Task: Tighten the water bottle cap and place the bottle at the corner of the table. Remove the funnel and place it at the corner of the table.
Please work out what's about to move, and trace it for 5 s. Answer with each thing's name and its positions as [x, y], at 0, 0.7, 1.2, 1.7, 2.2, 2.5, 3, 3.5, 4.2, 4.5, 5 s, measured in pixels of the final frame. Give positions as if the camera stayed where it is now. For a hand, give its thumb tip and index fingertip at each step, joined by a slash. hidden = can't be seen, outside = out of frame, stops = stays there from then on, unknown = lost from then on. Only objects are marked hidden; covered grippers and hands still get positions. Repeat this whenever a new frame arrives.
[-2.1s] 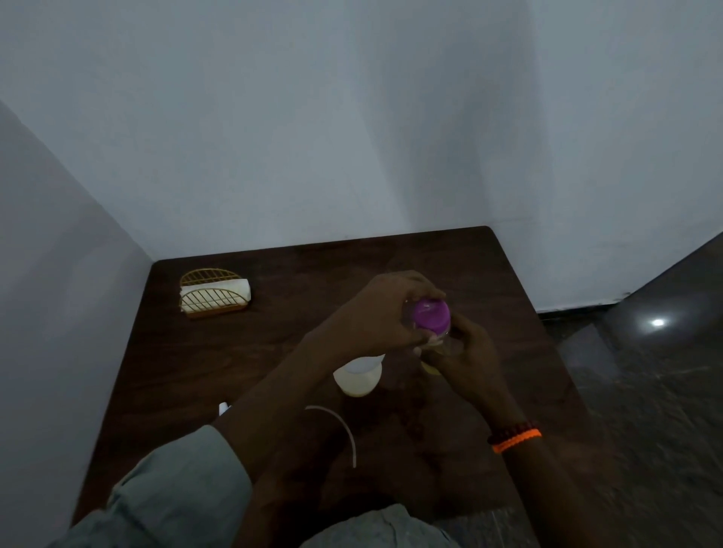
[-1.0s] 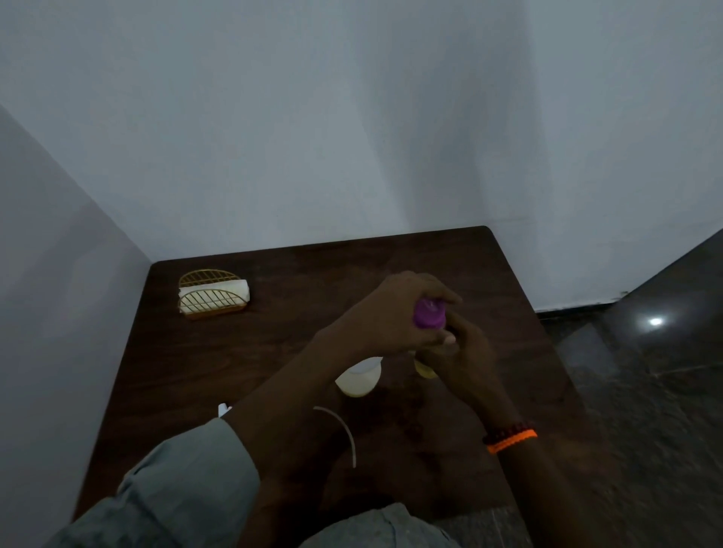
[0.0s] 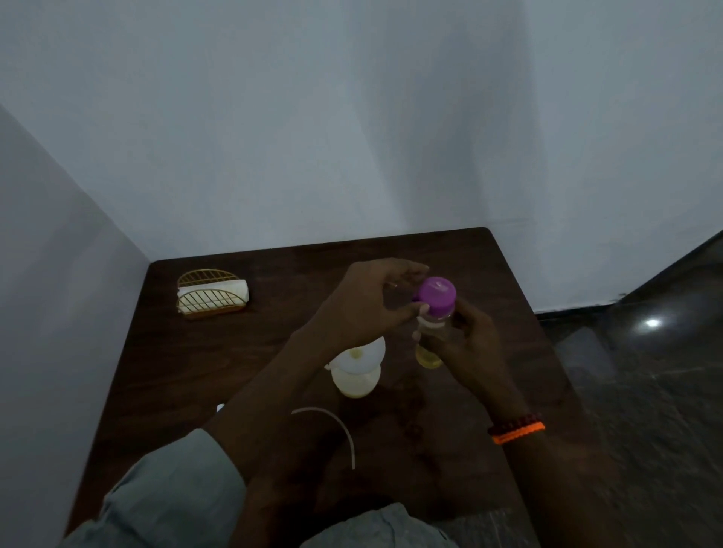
clear water bottle with purple cap: [433, 325] [428, 305] [319, 195] [274, 220] [276, 227] stops
white plastic funnel: [358, 354] [358, 354] [358, 354] [358, 354] [358, 354] [358, 354] [358, 354] [358, 345] [359, 337] [351, 301] [333, 273]
left hand: [428, 304]/[425, 259] [437, 287]/[433, 241] [325, 163]/[304, 117] [278, 194]/[256, 171] [280, 202]/[261, 188] [280, 205]/[264, 190] [288, 275]/[290, 271] [330, 341]/[337, 343] [329, 345]/[338, 338] [328, 328]/[336, 309] [308, 289]/[317, 274]
right hand: [416, 334]/[424, 303] [411, 317]/[416, 286] [307, 216]/[322, 173] [271, 230]/[277, 204] [274, 235]/[284, 220] [277, 241]/[287, 222] [355, 263]/[357, 258] [388, 331]/[377, 332] [390, 321]/[378, 318] [382, 293]/[375, 292] [341, 264]/[335, 259]

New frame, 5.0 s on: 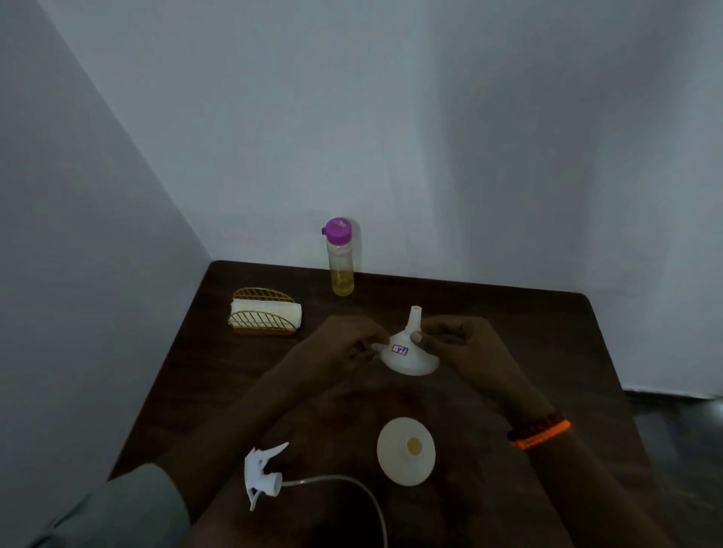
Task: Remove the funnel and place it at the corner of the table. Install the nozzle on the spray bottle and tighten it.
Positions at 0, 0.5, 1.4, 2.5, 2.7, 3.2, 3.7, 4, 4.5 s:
white plastic funnel: [409, 349] [385, 304] [386, 292] [383, 307] stops
white trigger spray nozzle with tube: [260, 477] [260, 477] [260, 477] [262, 486] [262, 477] [258, 445] [253, 452] [307, 452] [408, 425]
left hand: [373, 353]/[386, 336] [366, 308]/[373, 294] [363, 308]/[367, 290] [269, 473]/[257, 461] [270, 468]/[257, 461] [241, 456]/[240, 449] [228, 472]/[226, 462] [297, 464]/[299, 443] [414, 440]/[402, 416]
right hand: [420, 339]/[413, 329] [389, 300]/[391, 285] [402, 300]/[408, 281] [381, 541]/outside [388, 536]/[392, 538] [423, 451]/[425, 444] [405, 460]/[414, 440] [397, 464]/[413, 434] [396, 462]/[411, 431]

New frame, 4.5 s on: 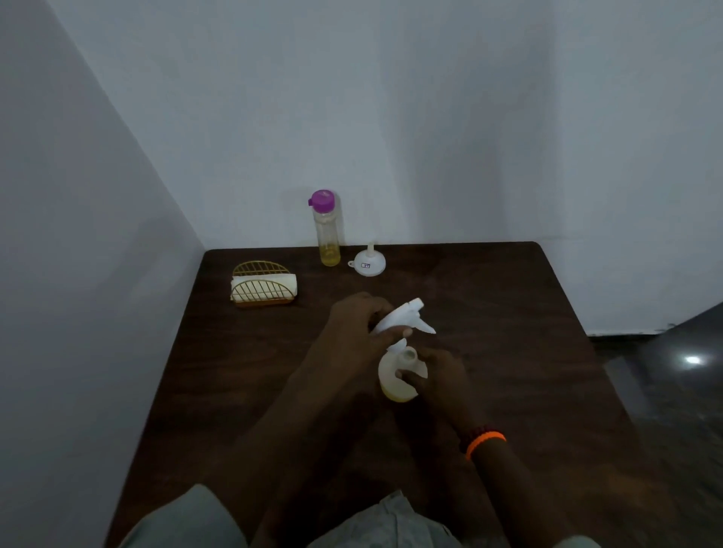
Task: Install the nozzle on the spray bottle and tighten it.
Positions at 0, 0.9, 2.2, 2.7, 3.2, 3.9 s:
white trigger spray nozzle with tube: [402, 322] [423, 343] [417, 345] [419, 346] stops
translucent white spray bottle: [399, 375] [403, 385] [403, 387] [404, 390] [403, 387] [400, 385]
left hand: [408, 328]/[397, 317] [432, 351]/[424, 342] [420, 357]/[412, 330] [428, 362]/[421, 340] [428, 351]/[415, 344] [417, 361]/[402, 348]

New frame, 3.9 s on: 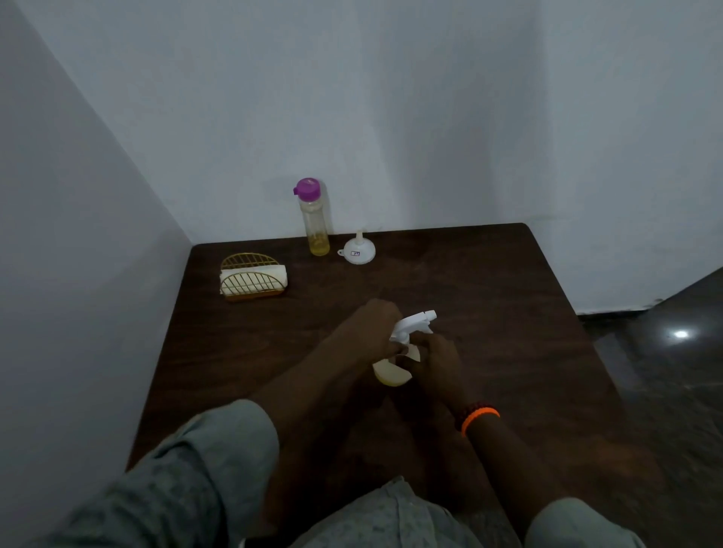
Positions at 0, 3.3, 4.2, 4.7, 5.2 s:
white trigger spray nozzle with tube: [412, 327] hidden hidden [425, 337] [420, 222]
translucent white spray bottle: [393, 369] hidden hidden [434, 378] [411, 265]

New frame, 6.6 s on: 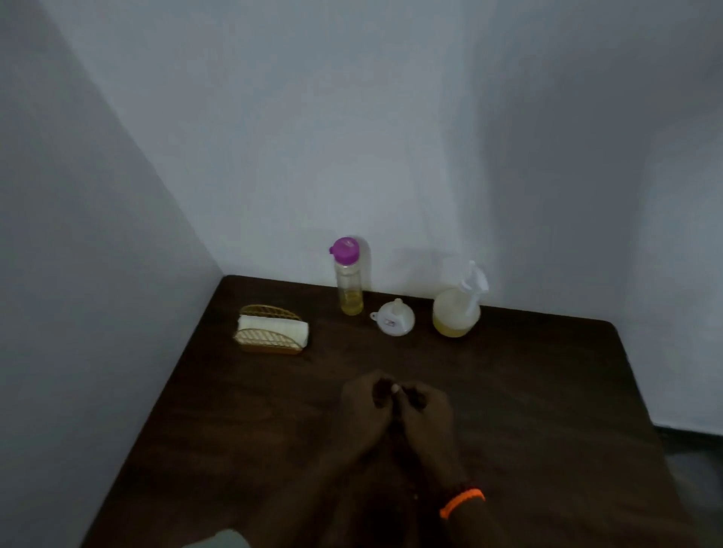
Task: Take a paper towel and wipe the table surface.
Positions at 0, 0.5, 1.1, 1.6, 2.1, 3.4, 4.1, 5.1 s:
folded white paper towel: hidden hidden [270, 328] [270, 327] [269, 323] [398, 401] [377, 377] [309, 448]
left hand: [394, 389]/[390, 381] [227, 346]/[232, 339] [237, 318]/[237, 316] [238, 321]/[238, 319] [216, 318]/[224, 316] [376, 435]/[384, 414] [337, 408]/[338, 382] [290, 474]/[281, 413]
right hand: [393, 386]/[390, 393] [297, 343]/[295, 339] [301, 324]/[308, 316] [304, 324]/[305, 322] [308, 321]/[304, 316] [404, 424]/[409, 402] [353, 399]/[363, 364] [276, 501]/[286, 451]

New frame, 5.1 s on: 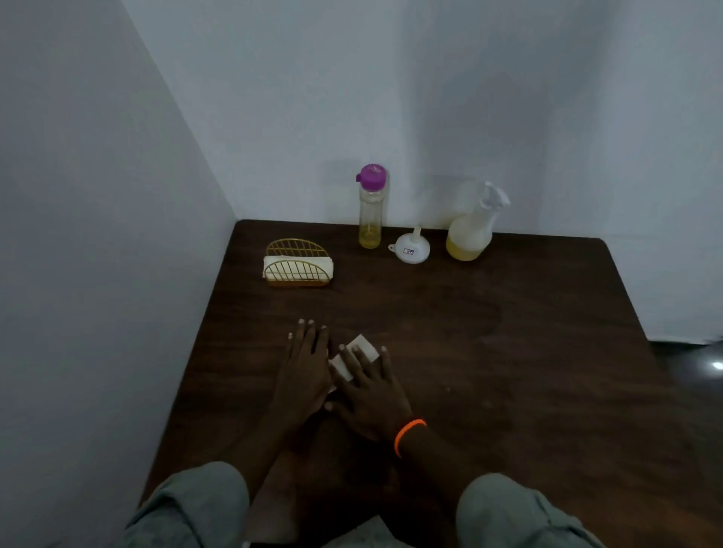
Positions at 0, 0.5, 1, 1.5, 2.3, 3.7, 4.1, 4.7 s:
folded white paper towel: [352, 359] [477, 375] [344, 395] [484, 414] [383, 447] [472, 525] [401, 520] [399, 520]
left hand: [338, 383]/[322, 334] [339, 361]/[340, 336] [336, 398]/[318, 350] [335, 399]/[348, 350] [338, 434]/[328, 392] [352, 515]/[350, 469] [352, 539]/[349, 484] [377, 542]/[376, 524]
right hand: [331, 403]/[331, 365] [439, 383]/[469, 355] [314, 449]/[320, 400] [443, 424]/[476, 393] [362, 501]/[371, 441] outside/[462, 502] outside/[385, 500] outside/[414, 540]

